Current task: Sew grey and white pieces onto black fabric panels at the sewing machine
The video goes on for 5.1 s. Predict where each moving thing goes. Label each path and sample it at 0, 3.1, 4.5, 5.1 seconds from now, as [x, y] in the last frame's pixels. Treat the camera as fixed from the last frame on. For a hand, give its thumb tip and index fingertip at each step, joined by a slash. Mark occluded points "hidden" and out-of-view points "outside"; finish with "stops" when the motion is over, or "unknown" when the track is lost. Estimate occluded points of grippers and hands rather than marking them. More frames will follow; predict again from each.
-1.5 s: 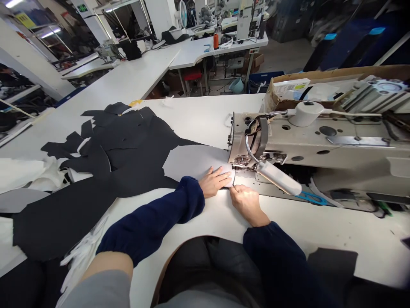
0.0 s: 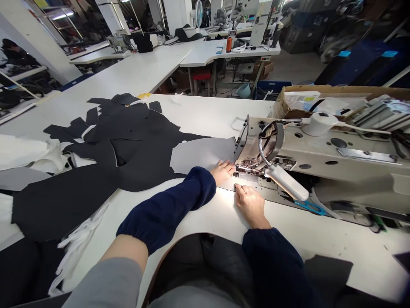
black fabric panel: hidden [152, 144] [136, 162] [140, 154]
grey fabric piece: hidden hidden [194, 198] [196, 186]
left hand: [230, 172]/[234, 170] [184, 190]/[188, 187] [241, 210]/[238, 193] [231, 182]/[226, 179]
right hand: [240, 191]/[236, 186] [197, 210]/[194, 195] [226, 250]/[219, 245] [223, 231]/[214, 224]

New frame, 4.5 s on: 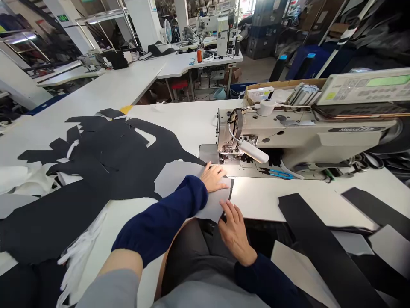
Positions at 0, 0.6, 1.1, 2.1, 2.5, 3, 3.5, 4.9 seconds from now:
black fabric panel: [131, 163] [134, 155] [134, 152] [136, 150] [137, 150] [139, 150] [138, 149] [133, 150]
grey fabric piece: [189, 187] [189, 176] [189, 165] [191, 164] [192, 160] [192, 157] [191, 157] [190, 149]
left hand: [229, 188]/[226, 175] [218, 168]/[214, 167] [218, 158]/[215, 157] [208, 184]/[218, 180] [210, 176]/[220, 172] [207, 171]/[220, 169] [210, 174]/[220, 170] [207, 160]/[220, 157]
right hand: [222, 222]/[216, 220] [217, 207]/[210, 204] [219, 190]/[211, 189] [222, 191]/[217, 190] [225, 180]/[222, 183] [227, 175]/[224, 174] stops

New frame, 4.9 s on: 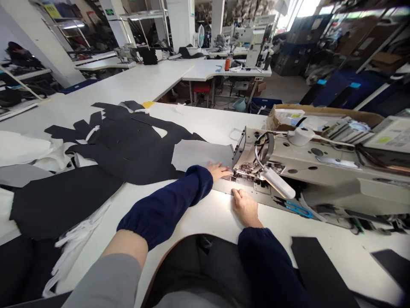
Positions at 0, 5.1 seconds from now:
left hand: [218, 174]/[232, 173] [131, 162]/[138, 169]

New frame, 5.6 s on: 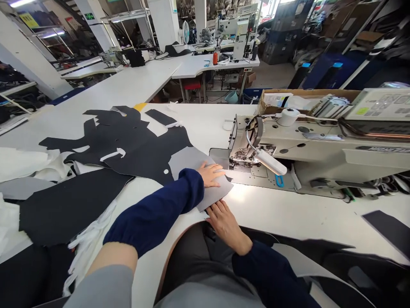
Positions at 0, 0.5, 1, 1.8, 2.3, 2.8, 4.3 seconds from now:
black fabric panel: [152, 154] [147, 152] [149, 150] [149, 146] [151, 151] stops
grey fabric piece: [199, 175] [193, 174] [194, 169] [199, 165] [202, 168] [202, 166] [203, 159]
left hand: [220, 185]/[225, 173] [218, 174]/[220, 172] [225, 170]/[220, 169] [230, 162]/[226, 162] [216, 196]/[224, 187] [210, 185]/[226, 183] [224, 173]/[228, 174]
right hand: [208, 217]/[205, 207] [222, 205]/[216, 203] [216, 203]/[213, 202] [228, 193]/[222, 193] [226, 199]/[222, 202] [224, 199]/[220, 198] [236, 184]/[230, 181]

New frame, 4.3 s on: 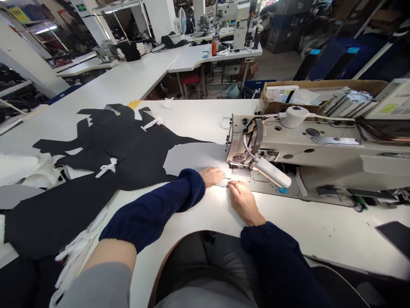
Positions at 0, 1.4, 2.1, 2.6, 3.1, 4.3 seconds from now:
black fabric panel: [142, 156] [139, 160] [143, 157] [142, 159] [143, 161] [135, 199]
grey fabric piece: [197, 163] [194, 162] [196, 154] [195, 155] [196, 154] [193, 212]
left hand: [220, 178]/[224, 178] [218, 176]/[220, 180] [221, 168]/[223, 171] [223, 168]/[223, 170] [200, 163]/[206, 157] [156, 225]/[171, 213]
right hand: [233, 190]/[226, 187] [226, 204]/[218, 200] [226, 204]/[218, 199] [226, 204]/[218, 198] [224, 204]/[216, 198] [226, 237]/[238, 250]

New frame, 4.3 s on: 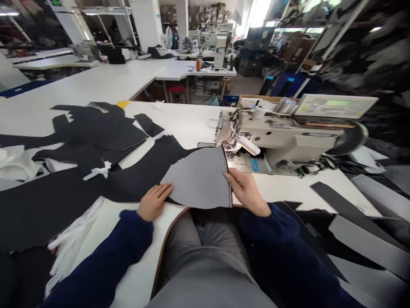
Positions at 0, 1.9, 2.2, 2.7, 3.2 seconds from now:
black fabric panel: [151, 169] [127, 139] [176, 141] [179, 158] [179, 157]
left hand: [161, 200]/[174, 189] [62, 88]/[61, 72] [177, 166]/[186, 163] [185, 191]/[196, 186] [186, 190]/[196, 186]
right hand: [227, 175]/[234, 186] [233, 206]/[226, 200] [231, 201]/[224, 197] [217, 196]/[212, 186] [222, 197]/[214, 191]

